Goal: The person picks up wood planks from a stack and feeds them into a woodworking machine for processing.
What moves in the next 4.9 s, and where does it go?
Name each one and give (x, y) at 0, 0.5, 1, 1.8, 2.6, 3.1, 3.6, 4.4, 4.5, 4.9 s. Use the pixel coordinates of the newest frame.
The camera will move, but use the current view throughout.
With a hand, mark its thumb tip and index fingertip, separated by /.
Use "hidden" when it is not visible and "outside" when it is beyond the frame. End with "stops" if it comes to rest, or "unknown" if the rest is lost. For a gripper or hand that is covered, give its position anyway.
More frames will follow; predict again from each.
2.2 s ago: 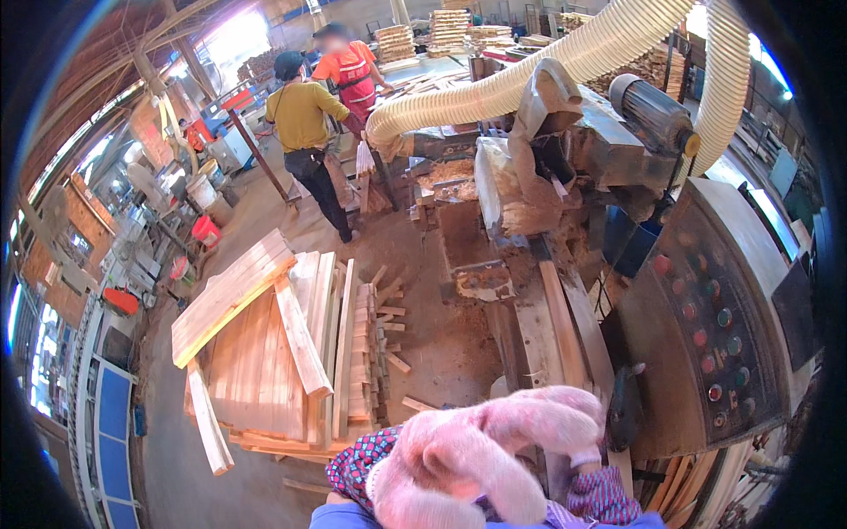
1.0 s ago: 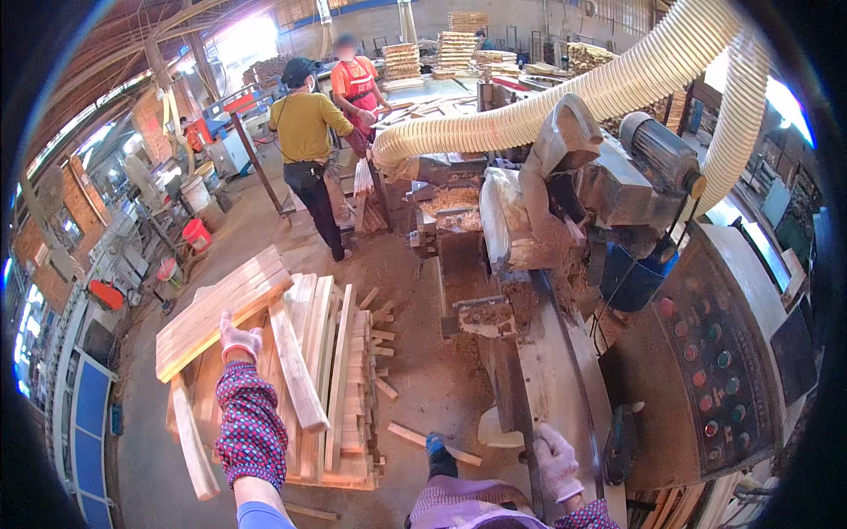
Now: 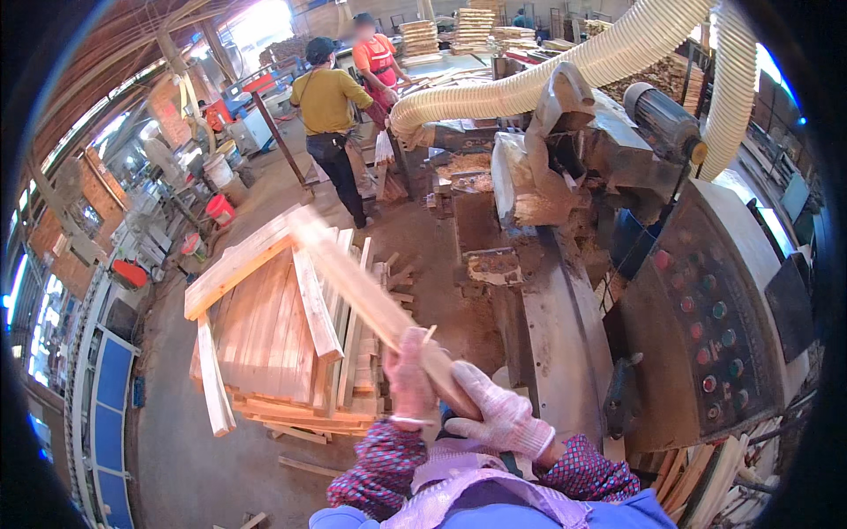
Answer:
wood plank: (377, 311) (572, 343) (558, 265) hidden hidden hidden hidden hidden hidden hidden
wood plank: (371, 317) (463, 343) (443, 319) (562, 307) (577, 359) (560, 248) (555, 241) hidden hidden hidden
wood plank: hidden hidden hidden (249, 261) (291, 339) (390, 272) (535, 328) (557, 248) (557, 248) hidden
wood plank: hidden hidden hidden (252, 270) (293, 340) (384, 283) (476, 326) (431, 298) (461, 306) (537, 350)
left hand: (406, 329)/(417, 328) (473, 354)/(477, 361) (472, 343)/(474, 349) (250, 260)/(255, 261) (250, 326)/(265, 326) (371, 310)/(373, 302) (479, 346)/(485, 355) (467, 331)/(469, 333) (476, 337)/(474, 333) (251, 252)/(264, 263)
right hand: (460, 419)/(471, 363) (563, 437)/(578, 414) (507, 380)/(511, 347) (561, 375)/(572, 350) (567, 427)/(579, 404) (554, 274)/(556, 257) (527, 444)/(547, 410) (503, 372)/(508, 340) (498, 415)/(510, 374) (558, 440)/(568, 415)

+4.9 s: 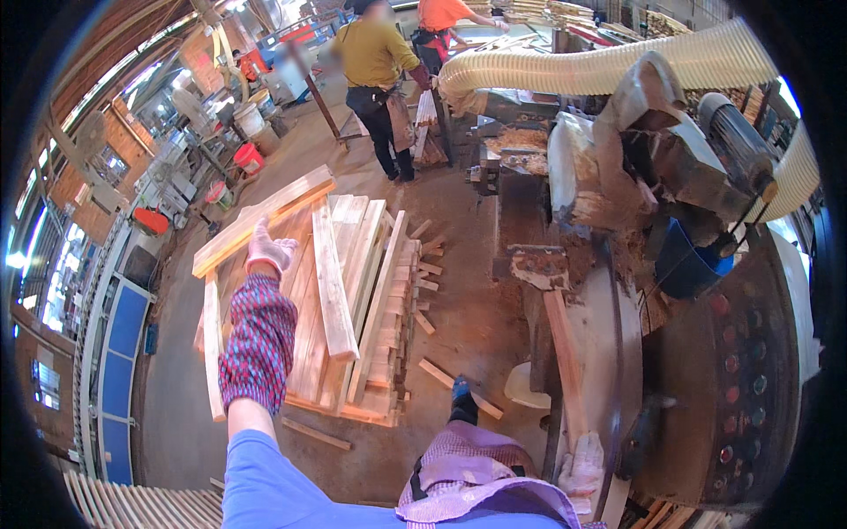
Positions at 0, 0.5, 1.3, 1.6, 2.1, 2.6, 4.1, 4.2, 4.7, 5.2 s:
wood plank: (569, 370) (608, 329) (628, 268) hidden hidden hidden hidden hidden hidden hidden
wood plank: hidden (266, 227) (475, 302) (597, 393) (611, 283) hidden hidden hidden hidden hidden
wood plank: hidden (269, 236) (445, 304) (465, 346) (478, 323) (600, 391) hidden hidden hidden hidden
wood plank: hidden hidden (258, 212) (258, 212) (258, 212) (258, 212) (547, 353) (591, 405) (609, 288) hidden
wood plank: hidden hidden (262, 222) (262, 222) (262, 222) (262, 222) (480, 338) (474, 344) (470, 333) (598, 386)
left hand: (264, 220)/(280, 231) (265, 218)/(272, 215) (483, 384)/(485, 371) (484, 378)/(485, 373) (497, 351)/(501, 352) (296, 241)/(311, 239) (483, 351)/(490, 353) (479, 354)/(483, 356) (485, 346)/(487, 349) (385, 283)/(340, 248)
right hand: (568, 465)/(585, 442) (592, 420)/(608, 396) (491, 455)/(520, 404) (558, 482)/(583, 460) (596, 332)/(607, 312) (570, 483)/(595, 460) (534, 480)/(566, 447) (553, 494)/(578, 472) (592, 344)/(601, 327) (561, 486)/(584, 462)

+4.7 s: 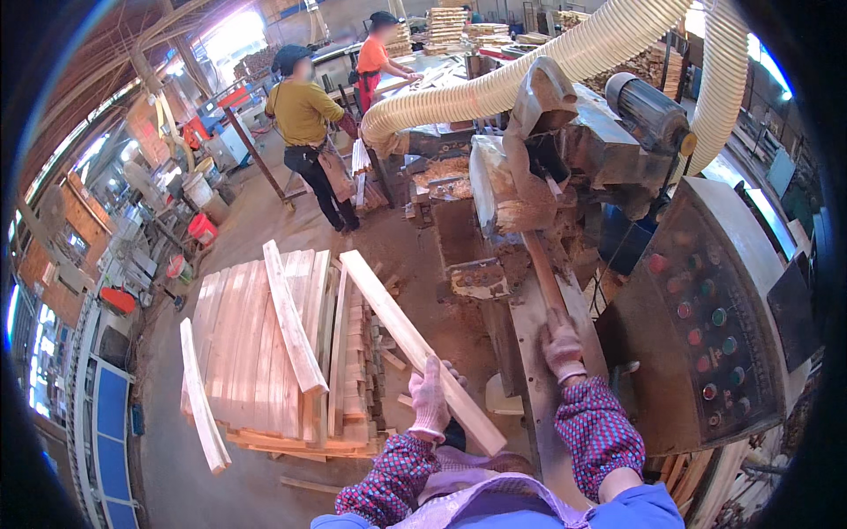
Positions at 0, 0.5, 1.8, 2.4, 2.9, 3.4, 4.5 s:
wood plank: (417, 348) (556, 369) hidden hidden hidden hidden hidden
wood plank: (291, 320) (291, 320) (562, 333) (545, 267) hidden hidden hidden
wood plank: hidden hidden (443, 353) (498, 344) (546, 297) (537, 286) hidden
wood plank: (199, 399) (199, 399) (199, 399) (199, 399) (187, 376) (308, 379) (534, 276)
wood plank: hidden hidden hidden (212, 409) (194, 380) (317, 395) (442, 345)
left hand: (434, 357)/(438, 360) (336, 322)/(292, 298) (463, 403)/(466, 376) (409, 393)/(375, 357) (209, 402)/(191, 399) (325, 404)/(340, 395) (458, 380)/(438, 357)
right hand: (541, 334)/(546, 317) (552, 469)/(566, 441) (562, 416)/(574, 395) (511, 452)/(530, 411) (558, 376)/(564, 353) (415, 435)/(417, 389) (472, 431)/(477, 394)

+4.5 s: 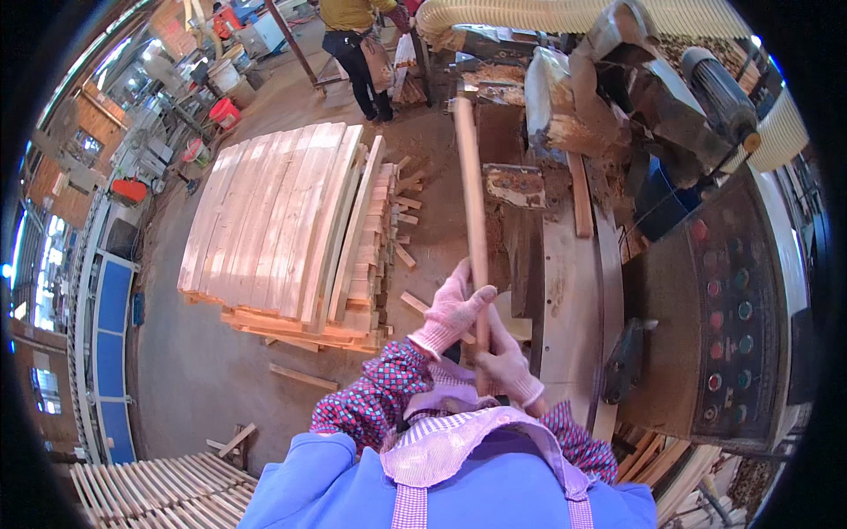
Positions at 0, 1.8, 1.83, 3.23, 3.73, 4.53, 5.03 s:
wood plank: (355, 227) (587, 197) (586, 198) hidden hidden hidden hidden
wood plank: (333, 238) (351, 215) (355, 215) (587, 186) hidden hidden hidden
wood plank: hidden hidden hidden (373, 228) (578, 317) (586, 183) hidden
wood plank: hidden hidden hidden (360, 232) (462, 265) (533, 259) (587, 209)
left hand: (479, 283)/(462, 254) (351, 246)/(348, 218) (355, 248)/(353, 218) (381, 246)/(371, 232) (478, 283)/(475, 273) (452, 278)/(435, 237) (297, 233)/(278, 201)
right hand: (482, 343)/(494, 303) (573, 243)/(581, 228) (564, 244)/(571, 231) (445, 302)/(449, 271) (548, 398)/(572, 377) (516, 374)/(544, 343) (578, 268)/(587, 247)

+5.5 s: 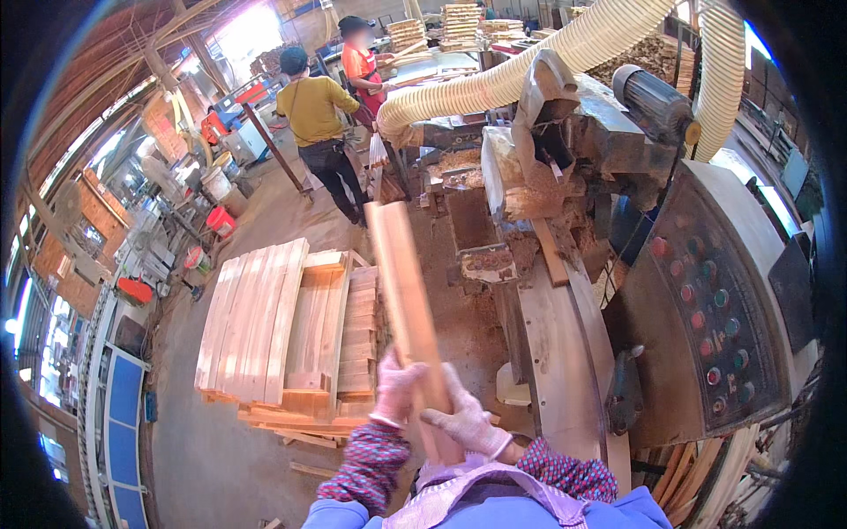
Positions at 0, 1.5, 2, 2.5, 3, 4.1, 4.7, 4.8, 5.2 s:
wood plank: (421, 324) (543, 229) hidden hidden hidden hidden hidden hidden hidden
wood plank: (404, 328) (575, 355) (554, 259) hidden hidden hidden hidden hidden hidden
wood plank: hidden (292, 303) (297, 278) (473, 338) (555, 270) hidden hidden hidden hidden
wood plank: hidden hidden (286, 278) (439, 331) (433, 315) (549, 259) (528, 241) hidden hidden
wood plank: hidden hidden hidden hidden hidden (282, 306) (406, 308) (462, 318) (552, 310)
left hand: (423, 365)/(413, 342) (306, 328)/(286, 303) (303, 337)/(281, 311) (466, 346)/(466, 341) (459, 351)/(456, 345) (277, 330)/(269, 316) (426, 343)/(396, 324) (395, 337)/(361, 314) (273, 340)/(264, 324)
right hand: (435, 405)/(453, 365) (566, 436)/(584, 414) (548, 293)/(555, 279) (481, 420)/(499, 381) (563, 325)/(570, 305) (563, 300)/(569, 280) (436, 407)/(447, 364) (494, 417)/(505, 381) (571, 384)/(578, 365)

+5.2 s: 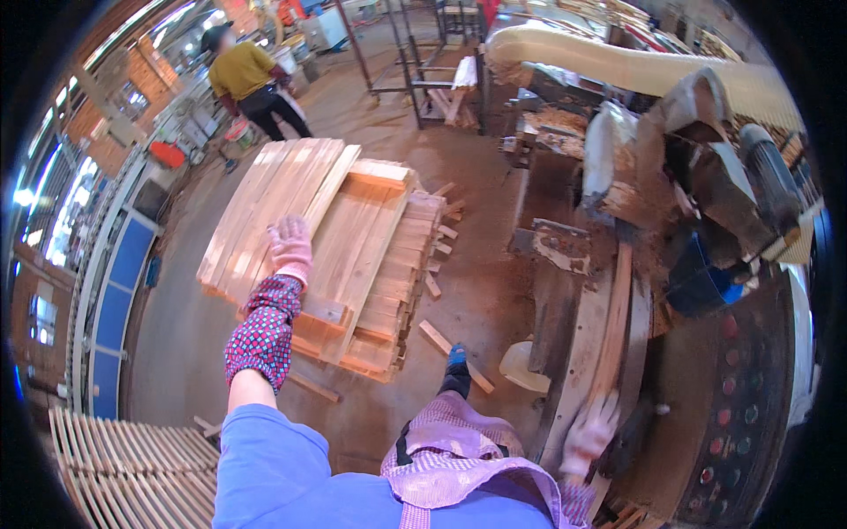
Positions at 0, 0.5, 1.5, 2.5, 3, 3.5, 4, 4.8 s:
wood plank: (614, 331) (628, 277) hidden hidden hidden hidden hidden hidden
wood plank: (315, 216) (448, 263) (626, 269) hidden hidden hidden hidden hidden
wood plank: hidden (297, 232) (320, 206) (630, 282) (630, 261) hidden hidden hidden
wood plank: hidden hidden (311, 211) (507, 287) (561, 319) (618, 293) (631, 272) hidden
wood plank: hidden hidden hidden hidden hidden (284, 210) (445, 259) (629, 265)
wood plank: hidden hidden hidden hidden hidden (271, 208) (427, 258) (489, 280)
left hand: (299, 242)/(295, 220) (469, 293)/(457, 268) (307, 263)/(297, 233) (513, 326)/(506, 312) (482, 325)/(474, 277) (270, 248)/(259, 215) (446, 308)/(446, 301) (499, 327)/(498, 321)
right hand: (589, 405)/(604, 389) (490, 355)/(502, 316) (596, 294)/(604, 282) (613, 333)/(624, 316) (529, 425)/(557, 392) (606, 362)/(616, 346) (459, 380)/(486, 332) (614, 304)/(626, 290)

